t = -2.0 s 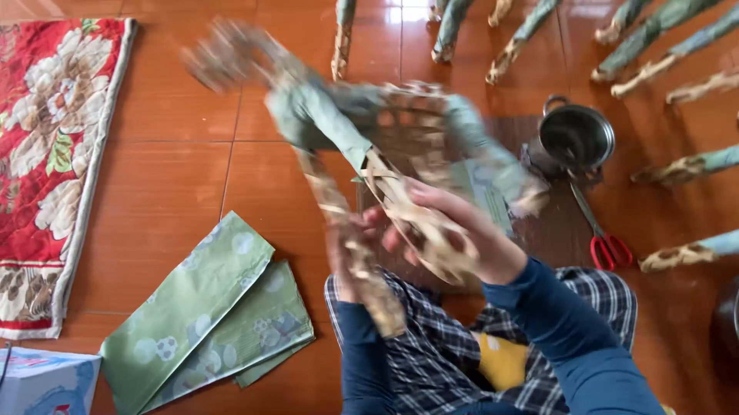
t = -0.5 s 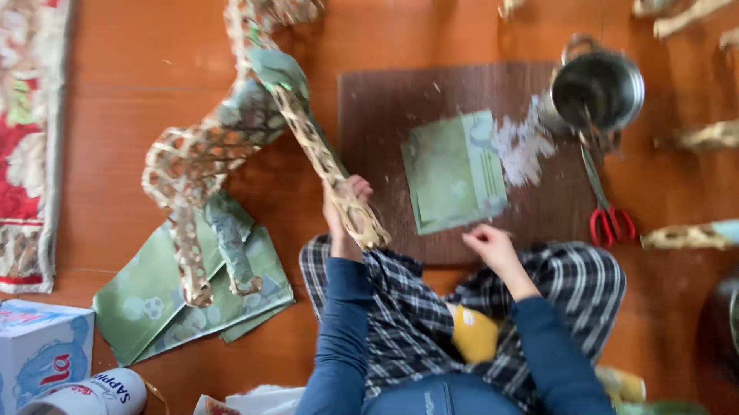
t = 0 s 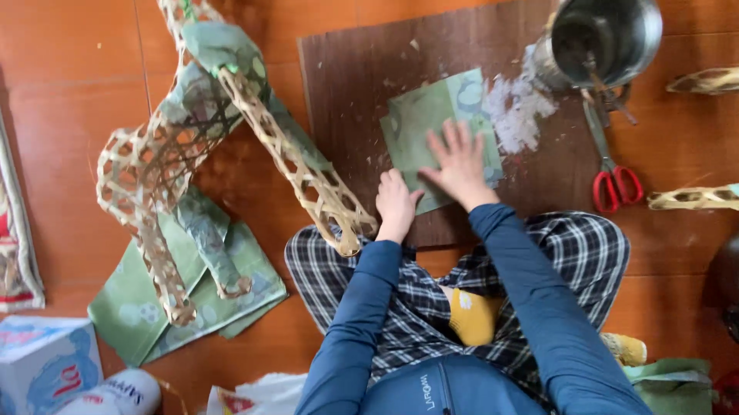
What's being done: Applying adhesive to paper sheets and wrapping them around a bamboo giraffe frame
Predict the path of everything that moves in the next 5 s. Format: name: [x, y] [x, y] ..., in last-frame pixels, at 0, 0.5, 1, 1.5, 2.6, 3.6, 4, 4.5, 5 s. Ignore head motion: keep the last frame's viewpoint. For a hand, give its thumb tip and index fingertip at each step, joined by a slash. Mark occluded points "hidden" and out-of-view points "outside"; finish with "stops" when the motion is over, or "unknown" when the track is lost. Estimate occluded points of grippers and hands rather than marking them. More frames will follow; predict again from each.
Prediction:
brown glue applicator stick: [605, 90] [605, 90] [605, 90] [605, 90] [605, 90] [580, 69] [554, 177] [417, 184] [449, 209]
left hand: [423, 192]/[398, 175] [423, 194]/[401, 178] [427, 194]/[408, 181] [408, 181]/[401, 179] [400, 177]/[398, 175] [412, 183]/[412, 167] [413, 169]/[412, 164] [409, 170]/[409, 171] [411, 167]/[406, 164]
right hand: [419, 166]/[428, 128] [351, 273]/[325, 266] [391, 238]/[375, 232] [444, 244]/[432, 238] outside [603, 80]/[605, 87] [558, 187]/[550, 172] [434, 230]/[435, 200] [466, 256]/[468, 228]

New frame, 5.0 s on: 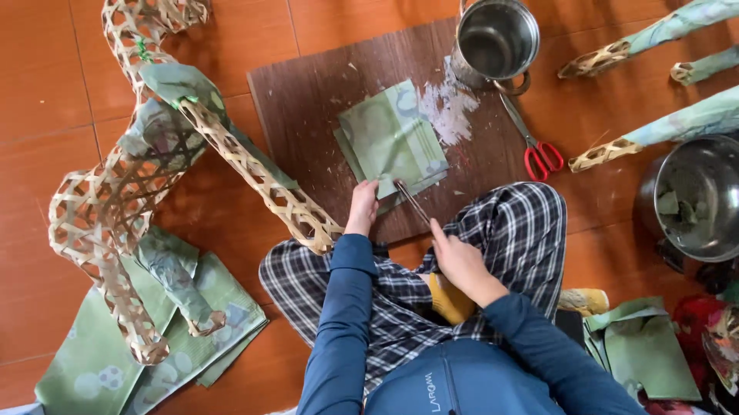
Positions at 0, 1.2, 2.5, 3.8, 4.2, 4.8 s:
woven bamboo giraffe frame: [141, 161] [141, 161] [141, 161] [153, 159] [195, 165] [220, 174]
green paper sheet with striped border: [393, 138] [395, 134] [390, 125] [424, 89] [456, 276] [275, 174]
brown glue applicator stick: [415, 204] [396, 198] [501, 72] stops
left hand: [376, 178]/[371, 178] [369, 172]/[373, 174] [375, 168]/[378, 171] [261, 184]/[283, 169] [291, 156]/[270, 145] [227, 205]/[268, 183]
right hand: [437, 241]/[434, 218] [418, 235]/[417, 208] [452, 87]/[447, 77] [450, 121]/[439, 121] [493, 217]/[456, 222] [252, 105]/[273, 111]

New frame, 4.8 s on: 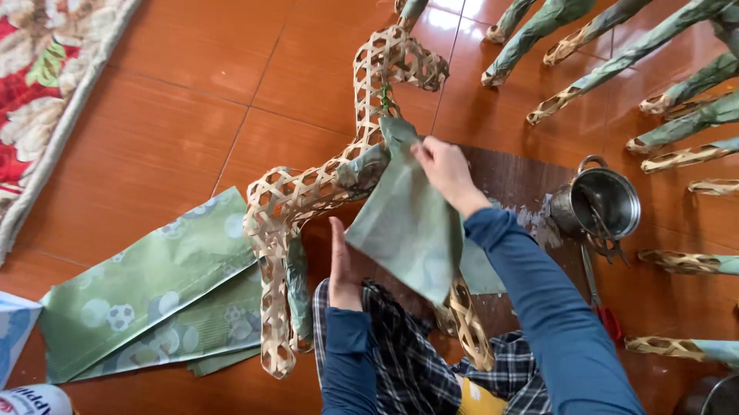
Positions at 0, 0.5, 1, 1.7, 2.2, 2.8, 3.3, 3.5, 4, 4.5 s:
green paper sheet with striped border: [410, 219] [412, 209] [406, 210] [410, 227] [404, 240] [409, 219] [413, 220] [415, 220] [416, 216] [405, 191]
left hand: [330, 217]/[370, 214] [365, 221]/[365, 228] [363, 220]/[363, 227] [385, 204]/[394, 182] [402, 184]/[393, 167] [412, 191]/[384, 162] [419, 189]/[385, 147] [411, 187]/[381, 146] [407, 182]/[372, 155] [413, 235]/[433, 246]
right hand: [412, 152]/[424, 164] [408, 134]/[420, 132] [395, 138]/[400, 133] [390, 180]/[412, 144] [388, 187]/[407, 155] [400, 249]/[413, 208] [455, 255]/[432, 275] [440, 244]/[398, 251] [417, 211]/[410, 218] [406, 225]/[403, 206]

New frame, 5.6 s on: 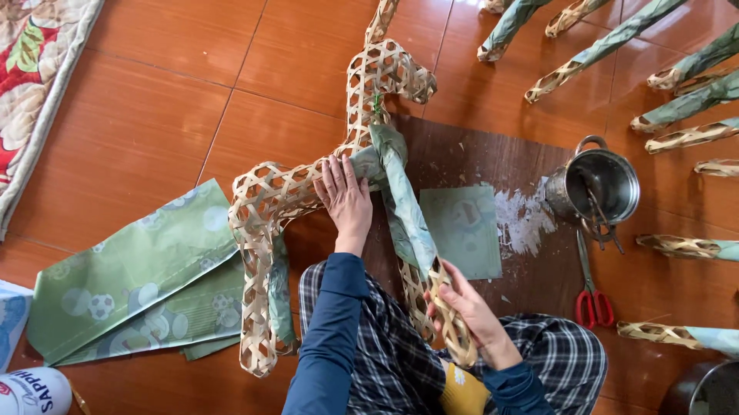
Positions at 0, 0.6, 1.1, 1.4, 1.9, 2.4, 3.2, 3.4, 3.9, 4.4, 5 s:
woven bamboo giraffe frame: [329, 184] [304, 191] [274, 124] stops
green paper sheet with striped border: [404, 202] [377, 204] [346, 118] stops
green paper sheet with cartoon print: [461, 231] [461, 231] [489, 217] [486, 218] [501, 217] [528, 198] [480, 208] [482, 211] [473, 212] [461, 210] [465, 226]
brown glue applicator stick: [599, 214] [599, 214] [599, 214] [619, 191] [628, 201] [628, 201] [607, 173] [582, 192] [600, 194] [478, 215] [494, 260]
left hand: [365, 179]/[344, 157] [342, 233]/[336, 226] [439, 255]/[431, 250] [440, 261]/[432, 249] [445, 251]/[444, 241] [458, 242]/[451, 235] [447, 236]/[434, 223] [443, 228]/[434, 225] [432, 232]/[429, 227] [423, 234]/[422, 226] [433, 228]/[431, 230]
right hand: [441, 287]/[437, 257] [417, 304]/[413, 258] [462, 232]/[459, 219] [610, 217]/[626, 200] [576, 215]/[590, 188] [524, 230]/[520, 207] [622, 199]/[622, 183] [604, 208]/[596, 208] [612, 227]/[604, 219] [484, 248]/[480, 222] [490, 307]/[496, 287]

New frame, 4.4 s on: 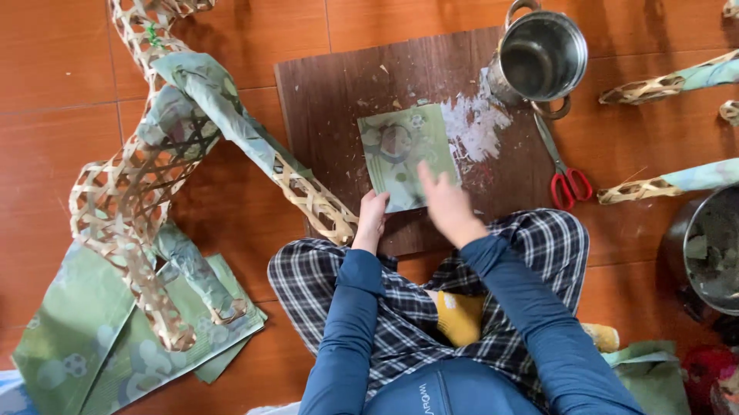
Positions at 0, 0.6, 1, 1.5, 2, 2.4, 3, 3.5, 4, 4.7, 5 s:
woven bamboo giraffe frame: [156, 150] [156, 150] [156, 150] [156, 150] [156, 150] [156, 150] [156, 150] [156, 150] [156, 150] [134, 74] [233, 46]
green paper sheet with striped border: [225, 115] [225, 115] [225, 115] [225, 115] [225, 115] [225, 115] [225, 115] [225, 115] [225, 115] [222, 31] outside
green paper sheet with cartoon print: [406, 156] [412, 174] [409, 170] [406, 154] [396, 142] [397, 145] [394, 148] [384, 161] [389, 207] [478, 238] [467, 302]
brown glue applicator stick: [416, 159] [447, 200] [417, 185] [551, 78] [531, 134] [414, 224] [434, 119] [534, 93] [540, 45] stops
left hand: [385, 192]/[383, 183] [389, 184]/[390, 185] [392, 193]/[390, 191] [385, 179]/[382, 179] [375, 172]/[378, 180] [371, 177]/[377, 182] [375, 179]/[378, 182] [379, 180]/[384, 186] [390, 207]/[400, 212] [124, 192]/[147, 177] [322, 135]/[325, 123]
right hand: [438, 189]/[424, 163] [461, 246]/[463, 223] [430, 200]/[426, 188] [556, 97]/[562, 91] [540, 161]/[533, 162] [442, 249]/[435, 242] [452, 145]/[449, 154] [544, 114]/[519, 111] [435, 197]/[421, 191] [533, 215]/[533, 206] [536, 266]/[515, 256]

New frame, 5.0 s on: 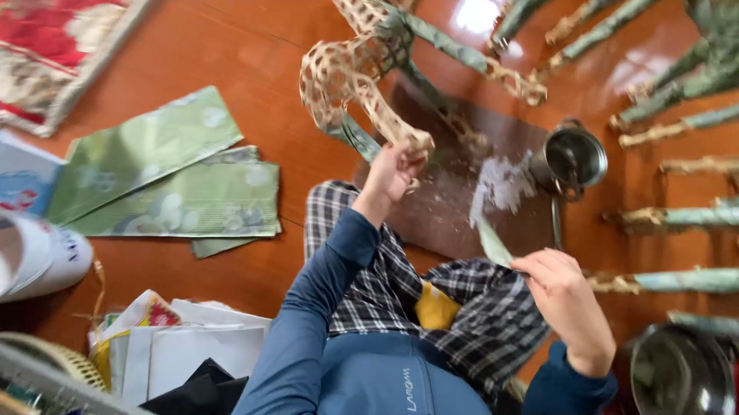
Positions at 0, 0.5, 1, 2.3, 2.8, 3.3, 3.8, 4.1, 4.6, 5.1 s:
woven bamboo giraffe frame: [369, 63] [372, 99] [360, 83] [364, 82] [365, 80] [356, 85] [362, 84] [359, 90] [363, 84] [361, 81]
green paper sheet with cartoon print: [494, 244] [468, 261] [375, 189] [333, 157] [338, 133] [338, 160] [345, 161] [343, 162] [353, 159] [351, 164]
brown glue applicator stick: [572, 171] [572, 171] [572, 171] [572, 171] [572, 171] [572, 171] [573, 151] [570, 155] [565, 161] [552, 166]
left hand: [404, 142]/[407, 137] [411, 221]/[414, 221] [344, 165]/[331, 141] [370, 175]/[342, 160] [355, 145]/[328, 148] [358, 162]/[335, 153] [359, 166]/[359, 163] [360, 174]/[359, 164] [368, 167]/[368, 158] [365, 169]/[365, 163]
right hand: [525, 279]/[514, 266] [472, 232]/[457, 235] [347, 132]/[363, 144] [333, 139]/[342, 143] [365, 156]/[369, 151] [399, 208]/[407, 166] [540, 167]/[552, 155] [559, 167]/[568, 162] [566, 187]/[570, 169] [561, 189]/[563, 180]

